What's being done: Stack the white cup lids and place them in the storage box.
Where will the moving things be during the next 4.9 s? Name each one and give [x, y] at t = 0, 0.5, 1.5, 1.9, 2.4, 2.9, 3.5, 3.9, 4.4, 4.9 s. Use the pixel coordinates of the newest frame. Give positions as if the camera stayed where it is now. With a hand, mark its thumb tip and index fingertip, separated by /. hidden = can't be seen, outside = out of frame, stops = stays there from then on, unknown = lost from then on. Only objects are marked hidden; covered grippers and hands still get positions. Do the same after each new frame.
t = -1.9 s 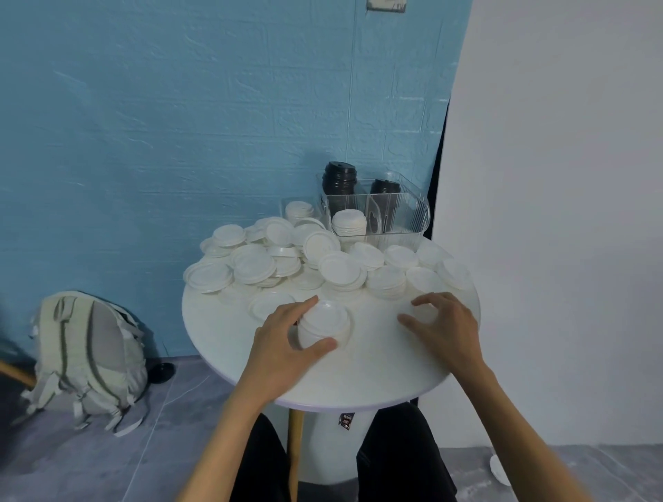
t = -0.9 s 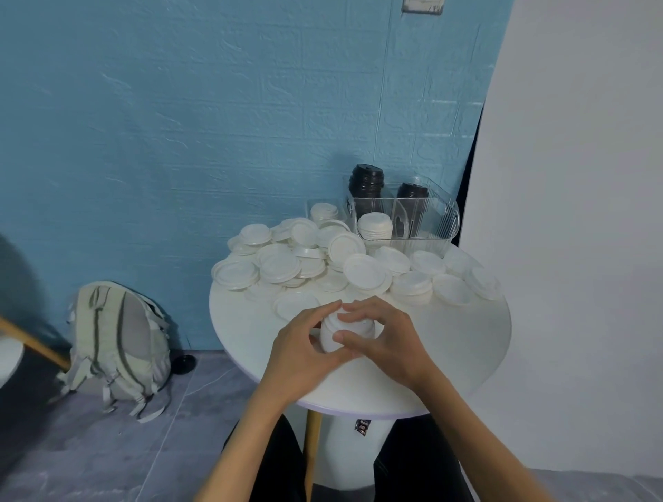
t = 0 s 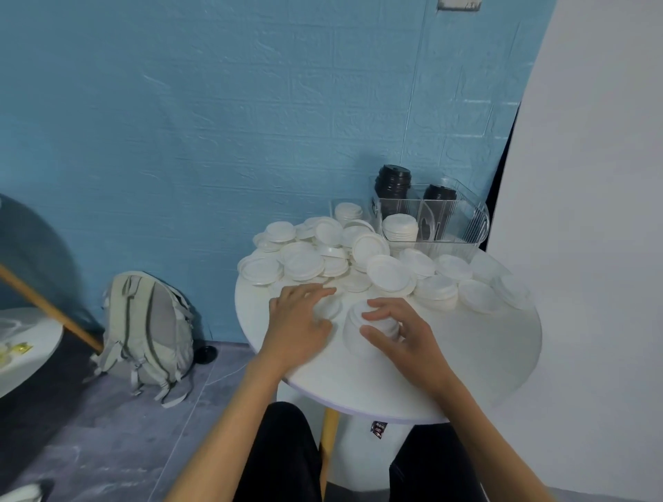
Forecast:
white cup lid: [325, 305] [325, 290] [364, 314] [362, 317] hidden hidden hidden hidden hidden hidden
white cup lid: [260, 269] [260, 269] [260, 269] [260, 269] [260, 269] [262, 264] [265, 264] [267, 266] [272, 263] [317, 267]
left hand: [326, 319]/[334, 286] [327, 286]/[330, 278] [353, 299]/[357, 301] [349, 307]/[353, 302] [292, 263]/[278, 249] [290, 271]/[262, 239] [279, 282]/[268, 250] [288, 281]/[269, 253] [279, 274]/[278, 244] [323, 286]/[326, 249]
right hand: [363, 331]/[366, 320] [361, 345]/[370, 314] [368, 320]/[366, 299] [362, 328]/[363, 304] [358, 335]/[362, 303] [358, 336]/[361, 303] [358, 337]/[362, 304] [359, 336]/[362, 304] [357, 337]/[361, 303] [351, 345]/[365, 300]

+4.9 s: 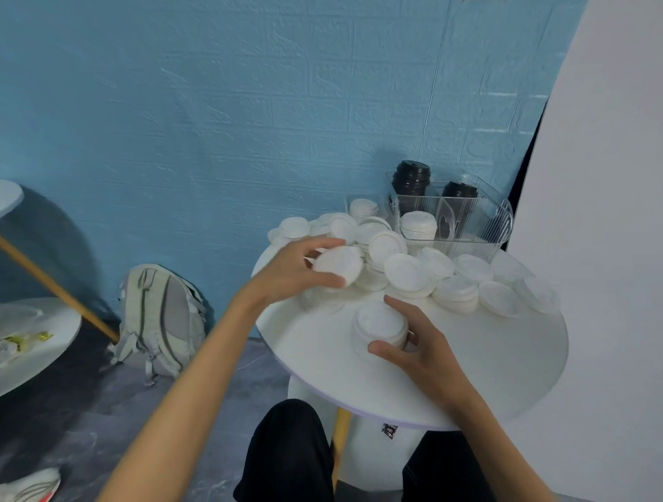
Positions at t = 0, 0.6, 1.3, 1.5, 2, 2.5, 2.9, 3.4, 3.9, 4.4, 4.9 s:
white cup lid: [338, 266] [385, 318] hidden hidden hidden hidden hidden hidden hidden hidden hidden
white cup lid: [291, 280] [291, 280] [291, 280] [289, 277] [284, 262] [380, 297] [382, 314] [381, 315] hidden hidden hidden
white cup lid: [326, 266] [326, 266] [326, 266] [326, 266] [326, 266] [326, 266] [326, 266] [326, 266] [326, 266] [333, 269] [382, 298]
left hand: [341, 285]/[344, 246] [389, 340]/[399, 305] [323, 278]/[311, 252] [309, 299]/[291, 249] [303, 281]/[281, 238] [400, 326]/[375, 279] [398, 341]/[384, 309] [395, 345]/[383, 313] [342, 298]/[322, 268] [347, 308]/[313, 269] [391, 315]/[373, 279]

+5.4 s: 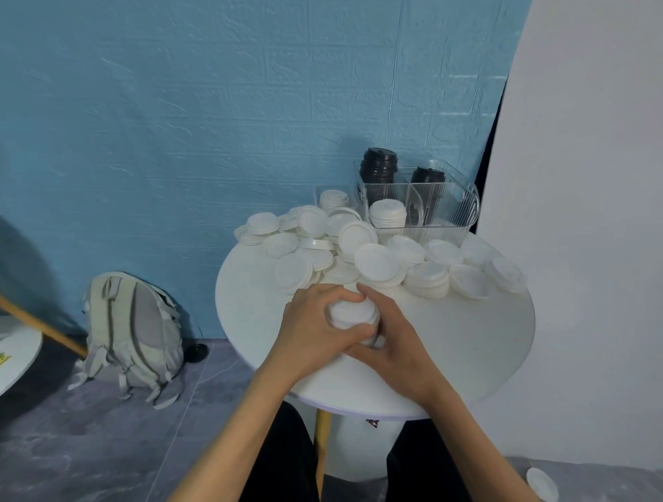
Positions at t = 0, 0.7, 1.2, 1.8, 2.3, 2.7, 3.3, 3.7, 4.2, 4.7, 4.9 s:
white cup lid: [293, 270] [295, 268] [324, 265] [352, 304] hidden hidden hidden hidden hidden hidden hidden
white cup lid: hidden hidden hidden [300, 273] [307, 271] [311, 269] [349, 302] [352, 305] hidden hidden hidden
white cup lid: hidden hidden hidden hidden hidden hidden [301, 271] [301, 271] [301, 267] [307, 258] [322, 257]
left hand: [375, 326]/[368, 296] [323, 279]/[295, 247] [350, 281]/[338, 247] [382, 331]/[374, 288] [342, 266]/[327, 246] [337, 260]/[311, 242] [363, 325]/[356, 293] [369, 333]/[362, 302] [325, 277]/[300, 245] [334, 269]/[311, 234] [344, 271]/[327, 225]

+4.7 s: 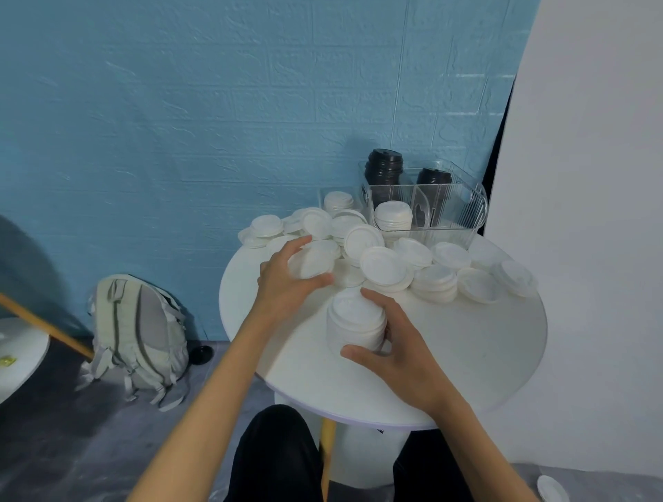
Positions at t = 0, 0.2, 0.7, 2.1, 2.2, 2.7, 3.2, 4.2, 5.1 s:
white cup lid: [311, 263] [327, 262] [349, 270] [345, 281] [347, 282] [359, 297] [357, 303] hidden hidden
left hand: [339, 274]/[315, 237] [349, 277]/[332, 229] [371, 287]/[362, 234] [391, 286]/[344, 248] [387, 286]/[347, 254] [383, 316]/[349, 271] [371, 312]/[356, 300] [362, 304]/[363, 290] [370, 322]/[352, 291]
right hand: [342, 351]/[360, 294] [342, 351]/[362, 294] [343, 349]/[362, 291] [343, 347]/[366, 282] [343, 347]/[367, 283] [344, 349]/[379, 282] [344, 348]/[370, 288] [385, 306]/[367, 296] [354, 281]/[375, 235]

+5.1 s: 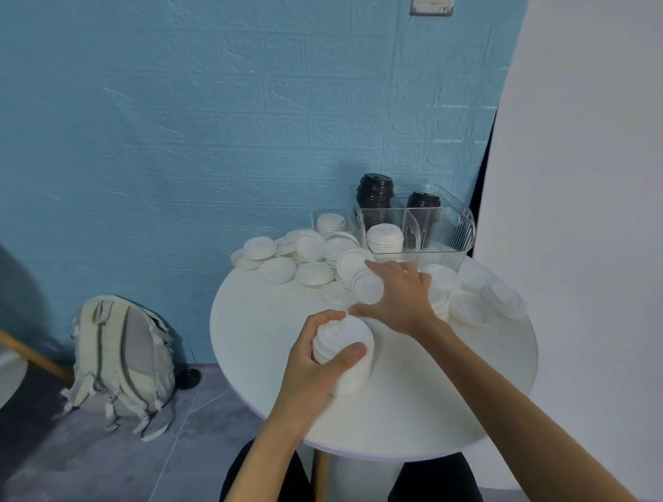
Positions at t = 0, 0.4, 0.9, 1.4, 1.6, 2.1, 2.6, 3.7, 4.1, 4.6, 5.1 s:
white cup lid: [369, 287] [373, 288] [348, 326] [344, 331] hidden hidden hidden hidden hidden hidden hidden
white cup lid: hidden hidden [383, 296] [383, 296] [383, 296] [378, 298] [376, 292] [374, 287] [358, 312] [342, 321] [345, 329]
left hand: [364, 349]/[345, 316] [367, 349]/[331, 301] [369, 355]/[344, 304] [355, 347]/[345, 321] [353, 347]/[344, 321] [354, 345]/[343, 317] [353, 346]/[344, 317] [353, 346]/[345, 317] [361, 346]/[334, 302] [345, 327]/[338, 305] [338, 336]/[344, 314]
right hand: [347, 305]/[367, 259] [350, 312]/[368, 265] [341, 335]/[343, 311] [350, 329]/[341, 313] [372, 312]/[360, 297] [359, 312]/[384, 270] [353, 313]/[370, 260] [362, 292]/[353, 257] [356, 299]/[332, 297] [342, 315]/[330, 300] [352, 310]/[335, 304]

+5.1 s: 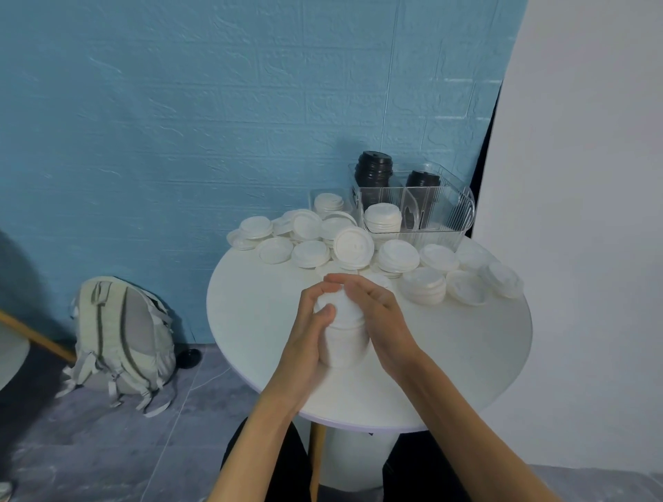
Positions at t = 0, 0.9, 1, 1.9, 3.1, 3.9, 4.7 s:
white cup lid: [424, 281] [419, 283] [418, 283] [343, 284] hidden hidden hidden
white cup lid: [375, 284] [375, 284] [375, 284] hidden [384, 305] [388, 248] [348, 295]
left hand: [333, 312]/[339, 291] [333, 312]/[340, 289] [334, 312]/[341, 291] [341, 301]/[332, 272] [339, 310]/[340, 286] [336, 307]/[339, 282] [330, 295]/[334, 272]
right hand: [347, 288]/[331, 282] [400, 289]/[416, 280] [400, 292]/[416, 284] [342, 305]/[349, 285] [365, 317]/[371, 281] [382, 250]/[402, 210] [347, 323]/[342, 297]

